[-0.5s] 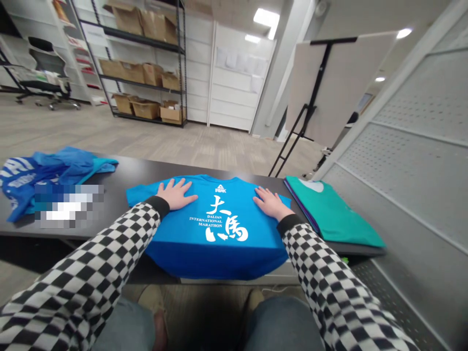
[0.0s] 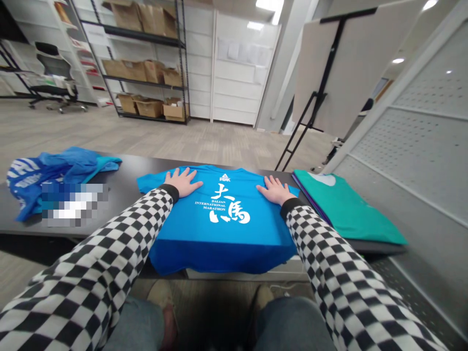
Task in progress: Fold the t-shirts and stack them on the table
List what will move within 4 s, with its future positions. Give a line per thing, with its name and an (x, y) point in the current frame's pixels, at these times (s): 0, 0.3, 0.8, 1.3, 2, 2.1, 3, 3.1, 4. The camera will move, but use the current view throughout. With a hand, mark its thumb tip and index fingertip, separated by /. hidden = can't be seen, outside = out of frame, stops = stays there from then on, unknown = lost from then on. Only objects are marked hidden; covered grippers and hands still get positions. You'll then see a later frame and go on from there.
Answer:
left hand: (203, 182)/(196, 171) (200, 180)/(193, 169) (189, 179)/(181, 171) (184, 178)/(176, 169) (196, 179)/(194, 167) (203, 185)/(200, 172) (221, 176)/(212, 164) (219, 173)/(210, 162) (224, 175)/(215, 164)
right hand: (257, 185)/(264, 177) (259, 182)/(268, 172) (268, 186)/(273, 180) (275, 188)/(281, 180) (266, 183)/(272, 170) (255, 185)/(259, 171) (232, 181)/(237, 170) (233, 180)/(240, 169) (239, 179)/(243, 170)

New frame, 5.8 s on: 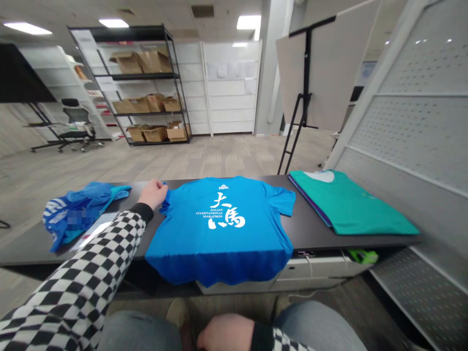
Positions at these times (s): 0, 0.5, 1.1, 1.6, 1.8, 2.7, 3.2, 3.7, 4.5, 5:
blue marathon t-shirt with white print: (222, 222) (239, 230) (231, 230) (228, 224) (230, 225) (234, 226) stops
left hand: (167, 187)/(164, 188) (239, 179)/(237, 181) (204, 178)/(209, 178) (206, 183)/(208, 183) (207, 182)/(207, 183) (210, 183)/(209, 183) (208, 182)/(207, 182) (210, 184)/(208, 179) (216, 185)/(217, 176) (224, 196)/(222, 184)
right hand: outside (203, 338)/(199, 346) (200, 328)/(195, 326) (231, 222)/(231, 216) (235, 217)/(233, 218) (252, 197)/(253, 196) (251, 196)/(251, 198) (255, 194)/(256, 199) (255, 196)/(256, 199) (245, 194)/(244, 192)

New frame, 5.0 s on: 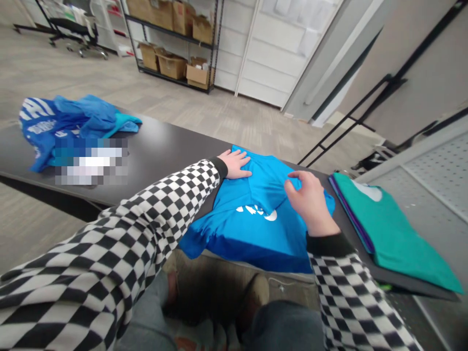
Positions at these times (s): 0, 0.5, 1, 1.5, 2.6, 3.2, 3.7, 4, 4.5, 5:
left hand: (252, 174)/(251, 159) (253, 174)/(251, 158) (253, 174)/(250, 158) (252, 174)/(250, 158) (245, 165)/(250, 163) (247, 166)/(246, 156) (249, 169)/(247, 157) (239, 151)/(240, 148) (235, 153)/(232, 155) (229, 148)/(226, 151)
right hand: (288, 183)/(285, 180) (204, 254)/(202, 234) (203, 232)/(202, 232) (230, 252)/(239, 261) (235, 246)/(226, 255) (234, 249)/(223, 254) (226, 247)/(217, 246) (234, 242)/(221, 249) (233, 241)/(222, 255) (230, 242)/(217, 248)

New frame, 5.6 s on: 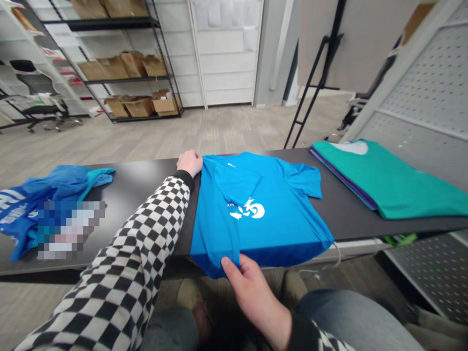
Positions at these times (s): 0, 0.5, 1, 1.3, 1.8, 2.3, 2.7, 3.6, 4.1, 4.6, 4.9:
left hand: (200, 157)/(200, 161) (215, 171)/(213, 162) (209, 163)/(209, 159) (204, 177)/(198, 181) (215, 185)/(214, 172) (205, 175)/(207, 166) (215, 183)/(213, 170) (226, 188)/(223, 173) (233, 192)/(231, 174) (246, 199)/(238, 178) (245, 196)/(241, 178)
right hand: (222, 256)/(216, 267) (223, 259)/(220, 273) (229, 256)/(228, 272) (233, 253)/(235, 273) (230, 254)/(231, 269) (230, 267)/(232, 277) (239, 270)/(242, 271) (247, 252)/(259, 279) (246, 250)/(261, 276) (309, 169)/(309, 164) (313, 169)/(315, 173)

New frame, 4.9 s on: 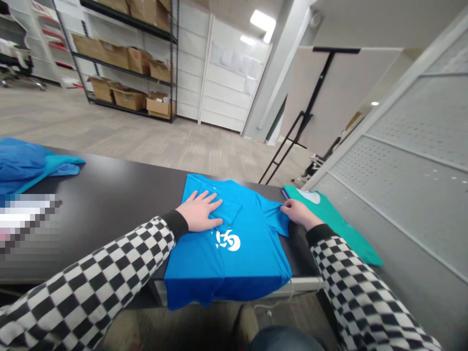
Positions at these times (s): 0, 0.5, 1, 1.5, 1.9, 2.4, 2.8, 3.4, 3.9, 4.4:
blue marathon t-shirt with white print: (230, 241) (234, 241) (222, 243) (219, 249) (214, 248) (215, 243) (215, 241) (213, 241) (213, 240) (211, 237)
left hand: (224, 221)/(222, 201) (226, 223)/(223, 201) (225, 224)/(228, 209) (214, 222)/(216, 224) (179, 189)/(185, 194) (202, 199)/(197, 198) (200, 200)/(191, 201) (198, 200)/(189, 203) (197, 200)/(190, 203) (193, 198)/(188, 198)
right hand: (282, 207)/(283, 211) (278, 197)/(280, 197) (214, 189)/(217, 187) (196, 195)/(192, 194) (193, 196)/(192, 192) (235, 182)/(228, 180) (238, 188)/(233, 187) (242, 184)/(237, 183) (240, 185)/(236, 181) (217, 198)/(221, 185)

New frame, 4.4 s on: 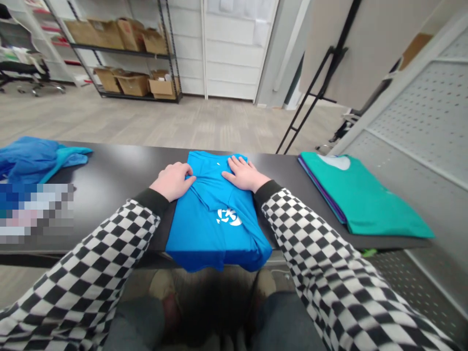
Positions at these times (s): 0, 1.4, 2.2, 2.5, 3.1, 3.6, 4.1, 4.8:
left hand: (194, 176)/(190, 176) (253, 263)/(247, 281) (249, 256)/(247, 273) (246, 258)/(238, 270) (228, 256)/(226, 267) (243, 260)/(237, 267) (227, 266)/(219, 270) (250, 269)/(243, 271)

